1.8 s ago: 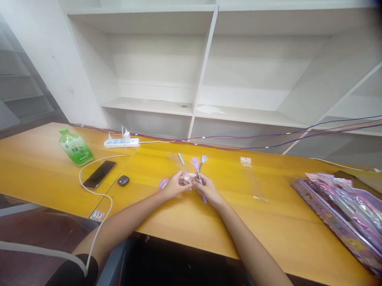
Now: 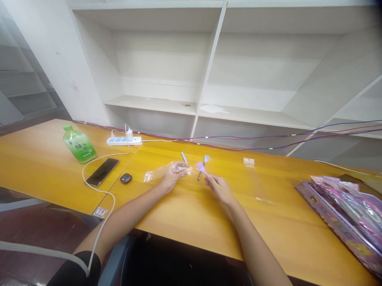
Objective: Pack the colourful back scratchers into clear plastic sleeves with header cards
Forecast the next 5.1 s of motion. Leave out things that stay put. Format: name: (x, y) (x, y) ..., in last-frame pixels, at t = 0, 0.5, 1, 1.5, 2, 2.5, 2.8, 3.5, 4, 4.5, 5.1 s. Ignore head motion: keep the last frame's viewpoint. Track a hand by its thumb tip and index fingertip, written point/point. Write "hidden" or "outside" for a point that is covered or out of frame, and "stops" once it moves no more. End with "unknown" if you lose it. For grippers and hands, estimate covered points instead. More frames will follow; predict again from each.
purple back scratcher: (209, 178) (205, 182) (199, 181) (188, 175) (186, 171) (184, 169) (184, 175) (180, 169) (179, 169) (188, 170) (188, 167)
clear plastic sleeve: (167, 172) (169, 172) (178, 169) (168, 161) (160, 160) (177, 166) (182, 173) (179, 167) (178, 169) (186, 167) (185, 164)
left hand: (187, 172)/(186, 165) (190, 176)/(189, 166) (193, 181)/(194, 170) (184, 167)/(185, 168) (178, 166)/(179, 163) (194, 183)/(191, 184) (202, 196)/(196, 196) (188, 173)/(194, 181) (187, 171)/(187, 176) (197, 183)/(195, 183) (197, 186)/(197, 183)
right hand: (205, 174)/(208, 185) (202, 179)/(207, 190) (197, 181)/(196, 180) (195, 184)/(194, 176) (202, 181)/(199, 178) (196, 182)/(200, 181) (194, 184)/(198, 182) (197, 182)/(197, 184) (197, 182)/(197, 184) (195, 182)/(196, 184) (196, 181)/(196, 177)

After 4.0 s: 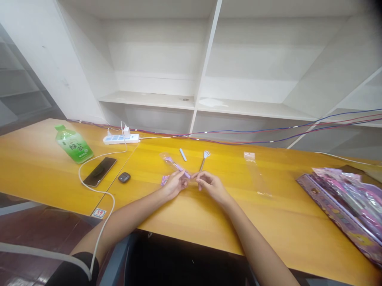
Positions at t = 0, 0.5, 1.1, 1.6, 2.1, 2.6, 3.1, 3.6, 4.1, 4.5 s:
purple back scratcher: (178, 167) (187, 167) (187, 164) (187, 165) (189, 167) (188, 169) (170, 157) (166, 156) (186, 178) (179, 193)
clear plastic sleeve: (177, 166) (185, 164) (184, 161) (185, 161) (186, 164) (187, 165) (167, 151) (164, 151) (188, 172) (179, 188)
pink header card: (165, 180) (165, 180) (165, 180) (165, 180) (165, 180) (165, 180) (174, 183) (181, 186) (203, 172) (211, 166)
pink header card: (166, 182) (166, 182) (166, 182) (166, 182) (166, 182) (166, 182) (172, 185) (178, 188) (178, 195) hidden
left hand: (186, 168)/(186, 173) (196, 180)/(195, 180) (197, 183)/(196, 180) (198, 186)/(198, 175) (198, 186)/(198, 178) (191, 175)/(191, 176) (173, 168)/(173, 167) (171, 165)/(172, 166) (186, 168)/(190, 172) (184, 164)/(185, 169)
right hand: (197, 179)/(196, 181) (195, 179)/(196, 182) (195, 179)/(196, 174) (195, 180)/(201, 185) (197, 181)/(194, 190) (200, 176)/(202, 191) (173, 196)/(172, 185) (179, 192)/(181, 182) (203, 167)/(204, 165) (206, 165)/(207, 165)

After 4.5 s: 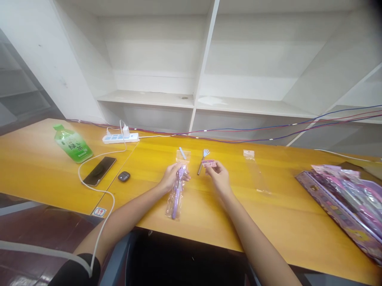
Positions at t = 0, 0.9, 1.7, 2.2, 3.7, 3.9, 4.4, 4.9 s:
purple back scratcher: (178, 191) (181, 202) (182, 210) (182, 213) (182, 218) (181, 218) (182, 216) (184, 214)
clear plastic sleeve: (178, 187) (181, 200) (181, 207) (182, 209) (181, 214) (181, 214) (182, 212) (184, 211)
pink header card: (209, 164) (191, 172) (200, 168) (203, 166) (190, 174) (188, 177) (189, 175) (193, 176)
left hand: (183, 162)/(184, 168) (187, 170)/(190, 173) (191, 180)/(186, 170) (191, 181)/(194, 167) (182, 171)/(192, 169) (182, 171)/(192, 168) (182, 169)/(192, 166) (194, 177)/(192, 163)
right hand: (205, 164)/(206, 164) (197, 176)/(194, 178) (199, 170)/(202, 169) (202, 166)/(203, 167) (198, 173)/(193, 170) (196, 176)/(190, 173) (197, 174)/(192, 170) (198, 169)/(198, 166)

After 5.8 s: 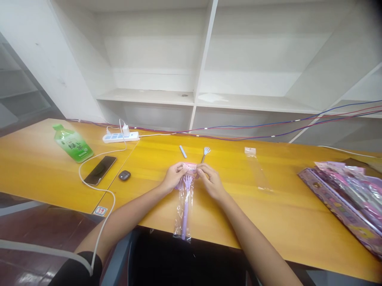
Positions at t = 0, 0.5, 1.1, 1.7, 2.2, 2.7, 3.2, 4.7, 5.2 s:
purple back scratcher: (186, 206) (187, 210) (189, 214) (190, 214) (193, 213) (194, 210) (192, 202) hidden hidden
clear plastic sleeve: (186, 203) (186, 208) (188, 212) (190, 212) (192, 210) (193, 207) (192, 198) hidden hidden
left hand: (190, 168)/(191, 167) (191, 170)/(192, 172) (193, 173)/(186, 175) (192, 172)/(183, 170) (190, 171)/(181, 172) (189, 171)/(180, 171) (185, 166)/(187, 163) (187, 169)/(191, 164) (187, 176)/(191, 178)
right hand: (199, 170)/(196, 175) (198, 169)/(197, 169) (197, 170)/(196, 167) (190, 174)/(192, 173) (193, 173)/(192, 175) (196, 171)/(194, 176) (192, 179)/(190, 169) unknown

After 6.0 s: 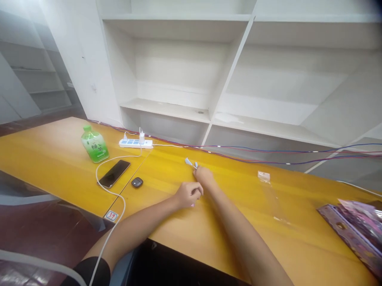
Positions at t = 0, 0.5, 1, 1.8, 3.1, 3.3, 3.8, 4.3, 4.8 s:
blue scratcher claw with telescopic metal shaft: (195, 168) (205, 181) (221, 178) (226, 178) (228, 179) (228, 179) (224, 179) (223, 182) (219, 182)
light blue handle grip: (196, 166) (205, 174) (194, 175) (198, 180) (198, 182) (198, 182) (198, 181) (195, 183) (194, 184)
left hand: (200, 193)/(203, 197) (197, 177)/(198, 177) (197, 176)/(198, 175) (199, 181)/(201, 180) (197, 183)/(201, 183) (199, 184)/(202, 183) (199, 182)/(201, 182) (191, 173)/(194, 179) (188, 172)/(191, 180)
right hand: (196, 167)/(200, 169) (205, 186)/(204, 188) (215, 178)/(209, 184) (228, 172)/(219, 177) (224, 174)/(218, 181) (225, 174)/(218, 181) (246, 171)/(243, 172) unknown

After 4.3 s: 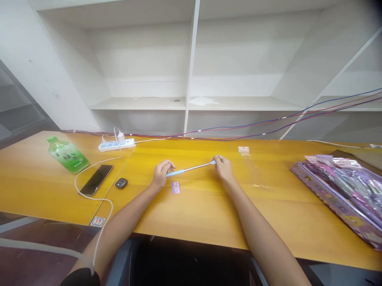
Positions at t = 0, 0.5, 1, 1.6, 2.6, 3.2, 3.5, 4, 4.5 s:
blue scratcher claw with telescopic metal shaft: (201, 166) (199, 167) (203, 166) (198, 169) (191, 174) (193, 170) (200, 166) (208, 180) (204, 179)
light blue handle grip: (175, 173) (174, 174) (177, 174) (175, 175) (173, 173) (175, 172) (136, 168) (130, 172) (156, 176)
left hand: (169, 164)/(174, 169) (167, 164)/(171, 171) (171, 167)/(175, 172) (169, 168)/(173, 173) (169, 162)/(171, 167) (184, 174)/(178, 173) (150, 170)/(142, 172) (136, 174)/(131, 177) (155, 176)/(155, 179)

